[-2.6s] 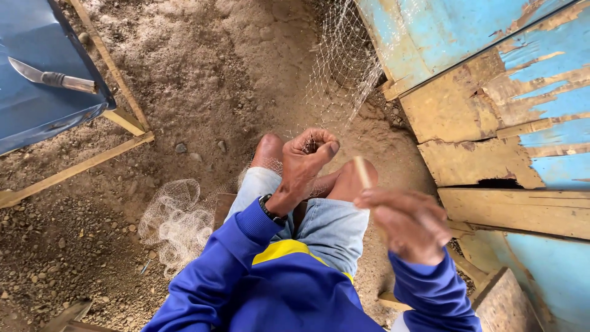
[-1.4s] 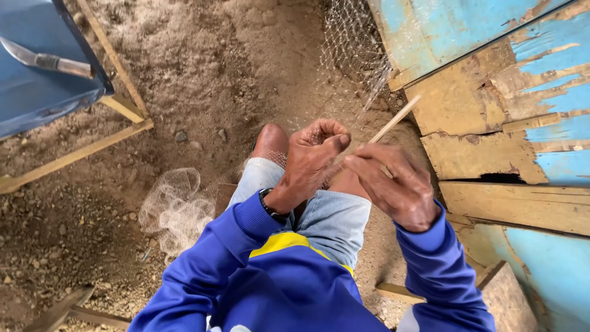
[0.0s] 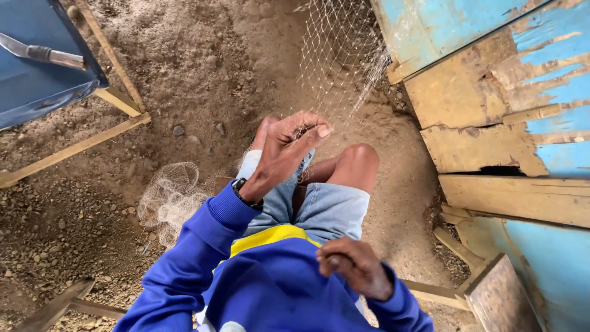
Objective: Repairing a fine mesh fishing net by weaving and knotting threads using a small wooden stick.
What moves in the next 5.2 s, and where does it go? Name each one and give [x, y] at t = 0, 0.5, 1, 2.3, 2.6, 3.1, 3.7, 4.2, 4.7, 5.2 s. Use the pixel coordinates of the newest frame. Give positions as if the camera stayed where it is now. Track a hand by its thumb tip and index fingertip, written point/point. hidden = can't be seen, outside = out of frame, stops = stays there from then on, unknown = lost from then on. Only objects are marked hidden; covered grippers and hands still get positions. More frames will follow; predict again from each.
small wooden netting needle: [336, 262] [372, 195] [331, 160] [368, 155] [366, 158] [358, 161] [354, 161] [352, 157] [358, 164] [364, 165]
fine mesh fishing net: [330, 83] [327, 91] [331, 99] [334, 102] [334, 103] [331, 78] [325, 87] [330, 93] [332, 96] [335, 101]
left hand: [327, 130]/[327, 135] [321, 131]/[325, 136] [327, 141]/[333, 141] [329, 144]/[334, 135] [327, 143]/[335, 135] [323, 115]/[328, 110] [317, 121]/[323, 126] [319, 133]/[325, 138] [322, 134]/[327, 142] [322, 139]/[327, 142]
right hand: [333, 261]/[320, 252] [373, 194]/[363, 192] [322, 156]/[319, 136] [349, 135]/[343, 133] [353, 136]/[347, 135] [343, 142]/[346, 139] [333, 143]/[330, 147] [340, 139]/[335, 140] [344, 145]/[341, 145] [351, 143]/[349, 143]

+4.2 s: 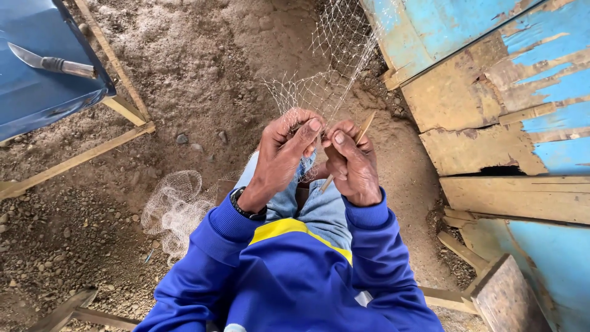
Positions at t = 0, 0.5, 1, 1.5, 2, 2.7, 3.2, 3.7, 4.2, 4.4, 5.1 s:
small wooden netting needle: [349, 150] [355, 156] [360, 157] [376, 154] [375, 155] [378, 167] [381, 176] [356, 168] [349, 178] [344, 171] [421, 90]
fine mesh fishing net: [326, 88] [328, 91] [331, 95] [337, 97] [334, 98] [334, 95] [339, 97] [345, 102] [347, 107] [349, 107] [347, 102]
left hand: [317, 124]/[322, 130] [319, 124]/[324, 133] [320, 130]/[325, 133] [335, 142]/[334, 141] [334, 139]/[336, 135] [329, 138]/[333, 135] [333, 140]/[340, 137] [343, 147]/[348, 151] [344, 147]/[351, 146] [343, 148]/[350, 145] [339, 148]/[345, 145]
right hand: [338, 133]/[333, 135] [341, 138]/[339, 139] [348, 136]/[347, 137] [354, 138]/[353, 135] [350, 137]/[349, 135] [434, 160]/[407, 146] [386, 183]/[380, 166] [355, 175]/[362, 170] [349, 163]/[352, 162] [350, 156]/[360, 149] [454, 53]/[460, 56]

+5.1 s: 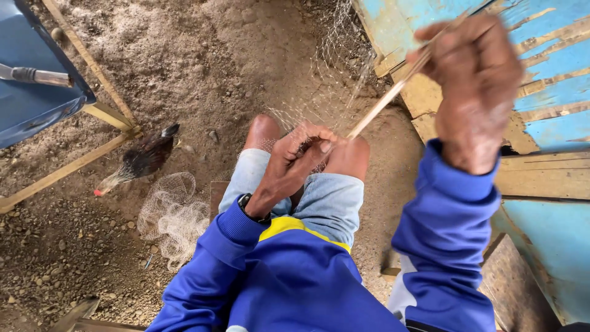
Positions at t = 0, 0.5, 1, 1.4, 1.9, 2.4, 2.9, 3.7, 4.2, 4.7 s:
small wooden netting needle: [406, 80] [444, 41] [470, 42] [488, 78] [401, 130] [352, 159] [345, 157] [363, 159] [290, 215] [410, 155]
fine mesh fishing net: [332, 97] [319, 97] [316, 98] [319, 99] [323, 93] [314, 93] [314, 96] [333, 101] [328, 101] [320, 94]
left hand: [327, 144]/[333, 141] [317, 144]/[322, 142] [312, 146]/[319, 144] [315, 145]/[319, 145] [322, 133]/[327, 134] [312, 131]/[318, 132] [314, 139]/[320, 137] [330, 150]/[336, 145] [328, 156]/[335, 157] [320, 148]/[324, 144]
right hand: [437, 40]/[443, 43] outside outside [525, 44]/[495, 53] [274, 176]/[230, 185] [358, 163]/[353, 154] [357, 161]/[349, 154] [328, 161]/[328, 151] [268, 270]/[255, 261] [488, 174]/[495, 160]

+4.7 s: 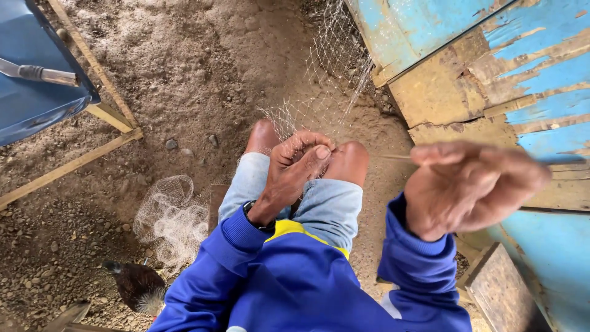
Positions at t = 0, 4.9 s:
small wooden netting needle: [415, 158] [473, 59]
fine mesh fishing net: [326, 100] [307, 102]
left hand: [325, 151]/[329, 148] [306, 150]/[303, 149]
right hand: [489, 176]/[495, 163] outside/[507, 3]

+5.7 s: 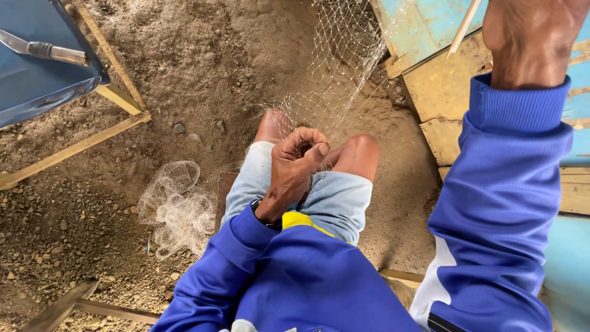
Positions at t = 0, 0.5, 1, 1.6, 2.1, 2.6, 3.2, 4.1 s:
small wooden netting needle: hidden hidden [514, 55] [532, 146] [534, 150] [536, 142] [541, 149] [386, 131]
fine mesh fishing net: [330, 96] [334, 97] [324, 89] [326, 81] [334, 79] [329, 80] [322, 77] [335, 77]
left hand: [327, 146]/[324, 142] [333, 150]/[329, 152] [321, 139]/[321, 136] [322, 133]/[323, 130] [331, 126]/[331, 127] [330, 127]/[328, 127] [322, 122]/[324, 123] [332, 123]/[337, 113]

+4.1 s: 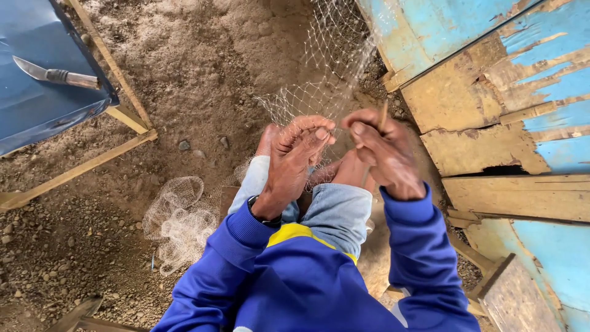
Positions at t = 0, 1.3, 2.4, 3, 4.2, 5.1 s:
small wooden netting needle: [377, 138] [363, 138] [362, 143] [364, 138] [364, 141] [462, 130]
left hand: [323, 131]/[328, 122] [326, 131]/[329, 123] [327, 134]/[332, 126] [327, 131]/[333, 124] [335, 131]/[333, 130] [330, 129]/[326, 134]
right hand: [359, 127]/[347, 121] [336, 123]/[335, 121] [332, 132]/[325, 123] [331, 130]/[331, 124] [348, 124]/[340, 128] [497, 104]/[483, 98]

